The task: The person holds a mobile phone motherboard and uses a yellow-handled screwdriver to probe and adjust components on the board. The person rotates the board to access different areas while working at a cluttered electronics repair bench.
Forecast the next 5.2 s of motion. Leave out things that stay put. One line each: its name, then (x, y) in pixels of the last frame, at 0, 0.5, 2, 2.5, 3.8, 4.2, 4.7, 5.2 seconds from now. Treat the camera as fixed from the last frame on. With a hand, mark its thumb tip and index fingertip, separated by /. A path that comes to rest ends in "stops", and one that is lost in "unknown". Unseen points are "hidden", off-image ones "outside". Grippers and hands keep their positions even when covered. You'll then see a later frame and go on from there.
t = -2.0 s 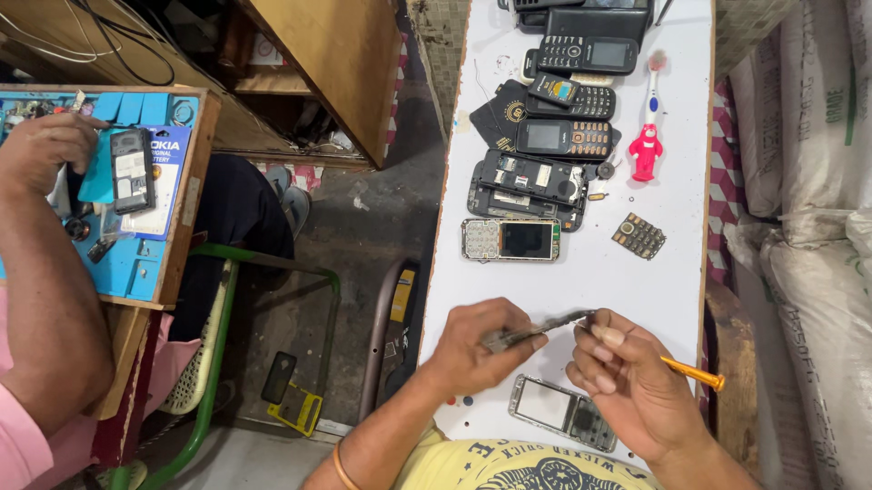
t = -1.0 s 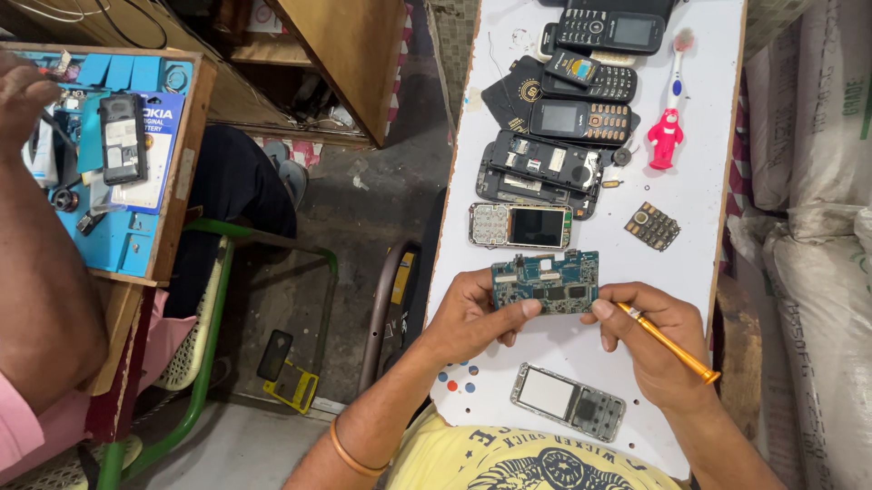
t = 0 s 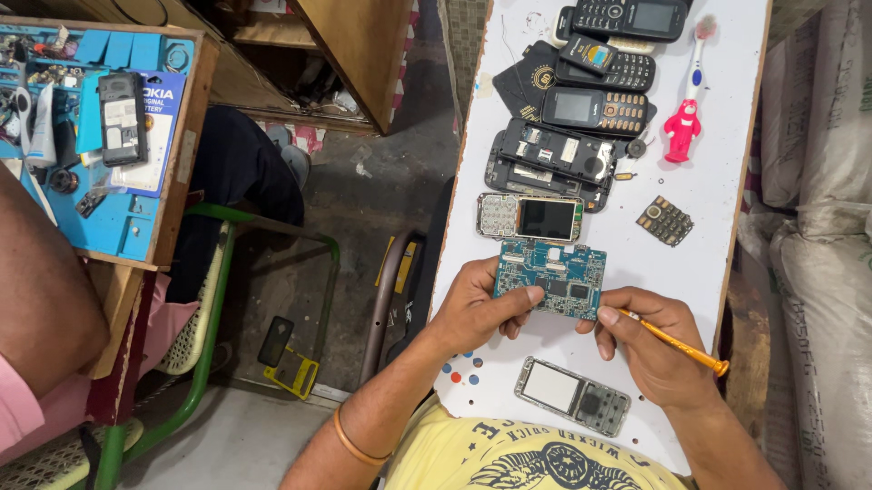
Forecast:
blue-green phone motherboard: (550, 278) (551, 280) (552, 277) (555, 276) (571, 294) (568, 293) (570, 293) (573, 299)
yellow-handled screwdriver: (668, 338) (671, 337) (670, 343) (670, 343) (687, 334) (692, 342) (681, 337) (694, 340)
left hand: (536, 291)/(533, 296) (540, 295)/(541, 294) (540, 294)/(534, 299) (543, 292)/(541, 294) (539, 283)/(552, 279) (536, 277)/(545, 279) (537, 284)/(543, 288) (548, 293)/(538, 305)
right hand: (611, 312)/(590, 306) (611, 315)/(596, 312) (614, 312)/(593, 307) (609, 312)/(593, 310) (633, 292)/(613, 292) (630, 301)/(612, 296) (625, 305)/(615, 296) (628, 298)/(618, 302)

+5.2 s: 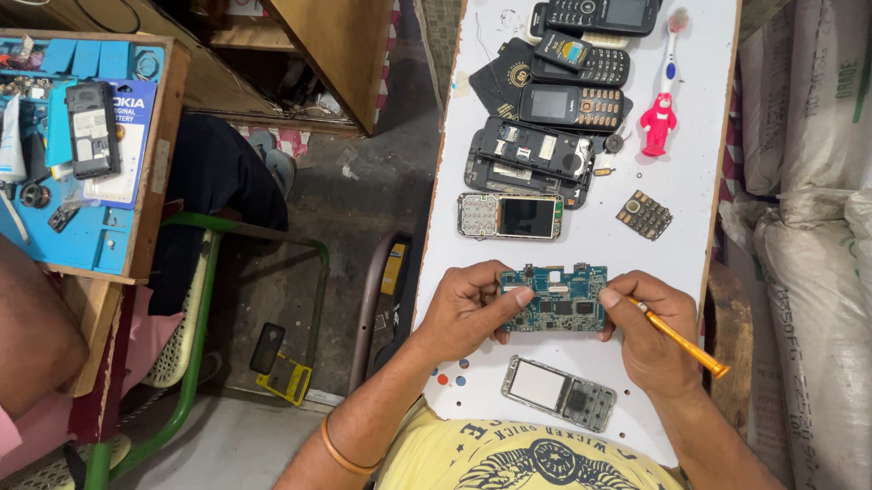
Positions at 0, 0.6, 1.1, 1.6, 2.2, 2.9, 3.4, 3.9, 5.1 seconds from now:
blue-green phone motherboard: (553, 298) (556, 298) (550, 300) (549, 297) (552, 289) (549, 285) (548, 287) (558, 283) (534, 276)
yellow-handled screwdriver: (673, 335) (684, 330) (678, 336) (680, 335) (679, 333) (656, 330) (650, 332) (661, 327) hidden
left hand: (526, 294)/(518, 306) (526, 284)/(519, 310) (522, 283)/(511, 307) (521, 282)/(513, 303) (522, 280)/(501, 299) (520, 283)/(522, 252) (517, 287)/(519, 262) (522, 290)/(526, 253) (512, 277)/(524, 231)
right hand: (608, 295)/(599, 299) (622, 286)/(602, 292) (618, 297)/(602, 304) (618, 295)/(600, 303) (618, 290)/(600, 296) (599, 298)/(592, 287) (596, 300)/(592, 286) (609, 290)/(602, 283) (535, 297)/(549, 285)

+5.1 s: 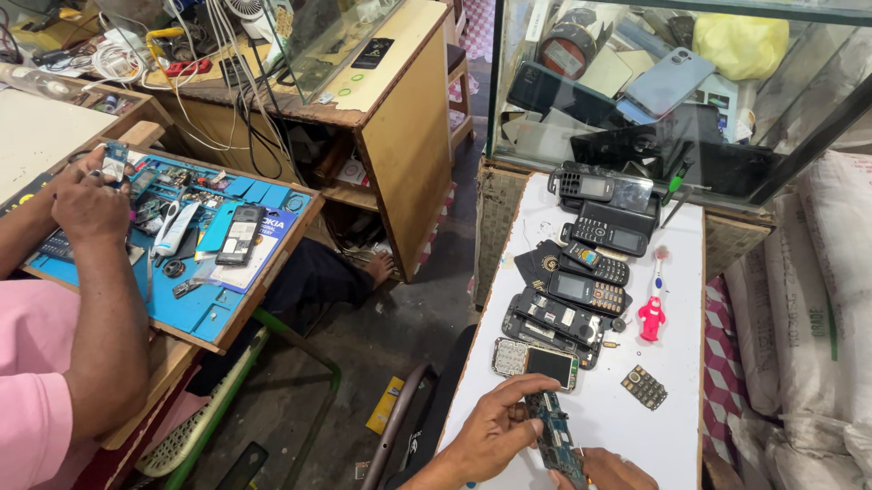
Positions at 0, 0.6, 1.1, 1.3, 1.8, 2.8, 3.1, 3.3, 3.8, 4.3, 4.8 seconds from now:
blue-green phone motherboard: (556, 436) (555, 440) (580, 422) (578, 424) (580, 429) (565, 415) (563, 406) (561, 405) (562, 405) (557, 400) (558, 399)
yellow-handled screwdriver: hidden (606, 487) (666, 477) (671, 483) (674, 485) (639, 488) (639, 477) (663, 485) outside (604, 468) (617, 461)
left hand: (541, 425)/(554, 387) (531, 403)/(530, 410) (563, 457)/(555, 372) (566, 460)/(551, 387) (563, 468)/(548, 396) (550, 433)/(543, 371) (543, 417)/(532, 356) (541, 406)/(533, 367) (541, 415)/(528, 370) (540, 418)/(531, 374) (531, 415)/(533, 382)
right hand: (553, 463)/(567, 454) (573, 462)/(581, 454) (619, 438)/(617, 421) (625, 431)/(613, 418) (638, 431)/(627, 399) (610, 439)/(613, 397) (614, 438)/(635, 401) (642, 445)/(630, 438) (603, 454)/(618, 450) (592, 466)/(592, 441) (606, 453)/(604, 429)

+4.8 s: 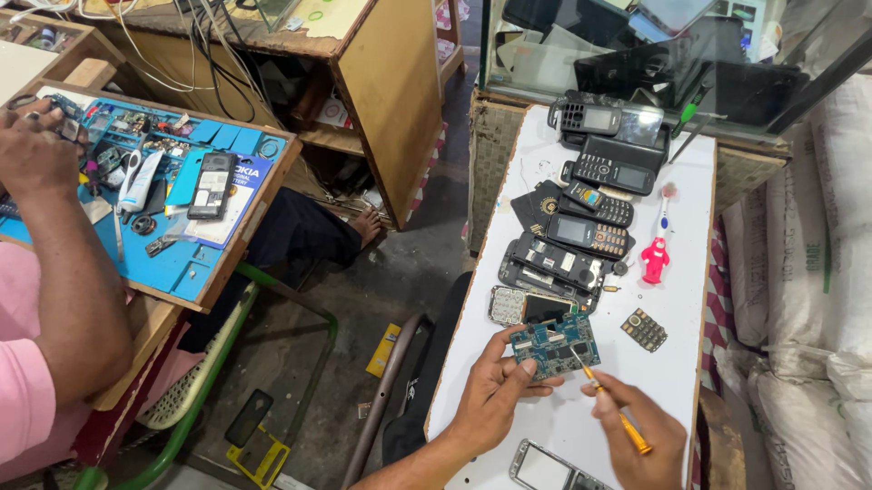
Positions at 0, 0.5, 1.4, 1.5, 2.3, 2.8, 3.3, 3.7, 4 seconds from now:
blue-green phone motherboard: (555, 347) (555, 349) (547, 342) (547, 344) (544, 343) (544, 341) (544, 341) (556, 359) (564, 370)
yellow-handled screwdriver: (612, 406) (587, 409) (607, 412) (612, 411) (633, 398) (605, 404) (623, 402) (657, 385) (643, 382)
right hand: (601, 398)/(600, 374) (581, 408)/(579, 383) (602, 406)/(592, 385) (603, 405)/(595, 382) (626, 386)/(615, 369) (600, 398)/(585, 381) (620, 394)/(608, 378) (643, 389)/(636, 364) (607, 396)/(627, 355)

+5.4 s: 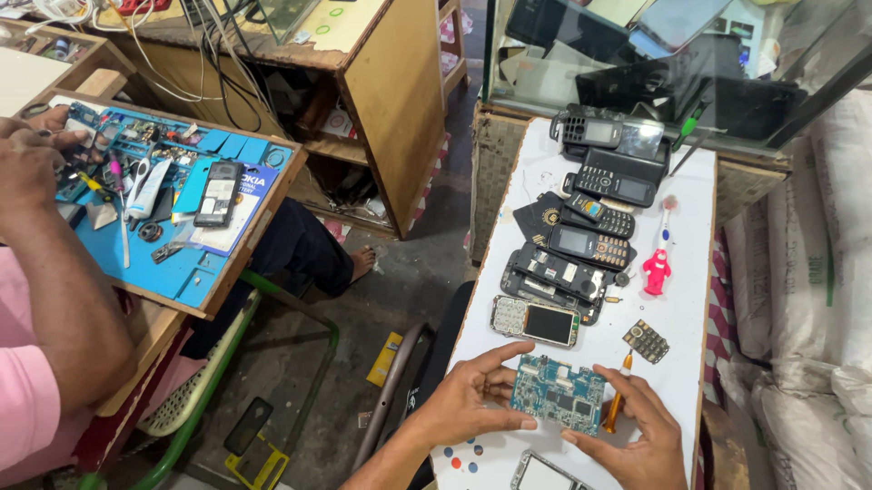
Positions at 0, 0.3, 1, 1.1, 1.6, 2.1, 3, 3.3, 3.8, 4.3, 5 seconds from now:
blue-green phone motherboard: (557, 393) (555, 395) (554, 398) (556, 397) (556, 396) (558, 401) (561, 404) (561, 404) (559, 408) (556, 404) (546, 368)
left hand: (529, 427)/(533, 344) (528, 427)/(532, 351) (525, 428)/(533, 355) (525, 428)/(532, 356) (524, 427)/(530, 356) (528, 437)/(530, 363) (532, 444)/(533, 367) (533, 443)/(532, 367) (528, 434)/(530, 362) (527, 440)/(532, 363) (534, 409)/(519, 335)

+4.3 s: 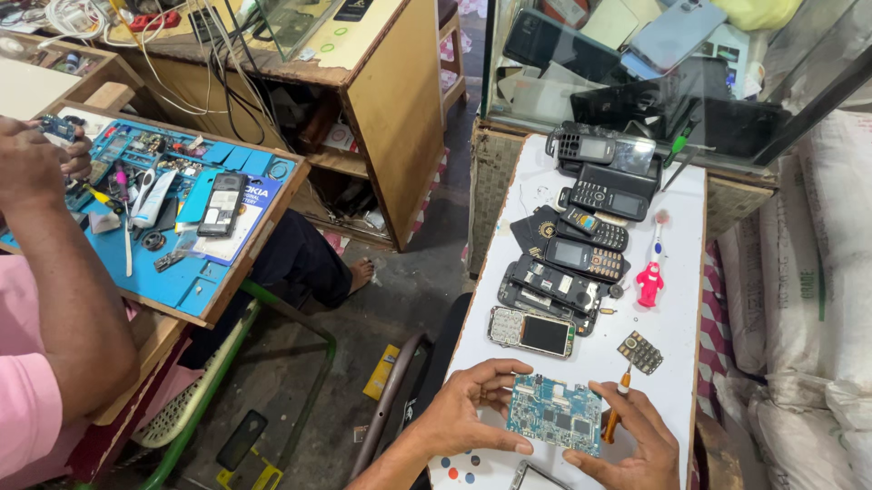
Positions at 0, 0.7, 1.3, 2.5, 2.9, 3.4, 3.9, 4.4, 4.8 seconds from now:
blue-green phone motherboard: (555, 412) (544, 376) (540, 382) (550, 401) (529, 375) (526, 366) (515, 357) (517, 352) (528, 368)
yellow-handled screwdriver: (619, 400) (607, 401) (563, 447) (586, 436) (598, 422) (605, 424) (622, 414) (604, 419) (573, 431)
left hand: (525, 448)/(530, 372) (533, 417)/(517, 344) (525, 416)/(520, 350) (536, 433)/(533, 361) (530, 412)/(499, 358) (522, 401)/(489, 351) (511, 385)/(480, 342) (496, 368)/(482, 342) (510, 384)/(513, 344)
right hand: (565, 452)/(594, 389) (570, 446)/(591, 380) (564, 473)/(552, 439) (582, 440)/(571, 416) (600, 420)/(587, 406) (605, 421)/(591, 404) (615, 414)/(611, 392) (597, 428)/(598, 398) (568, 442)/(565, 411)

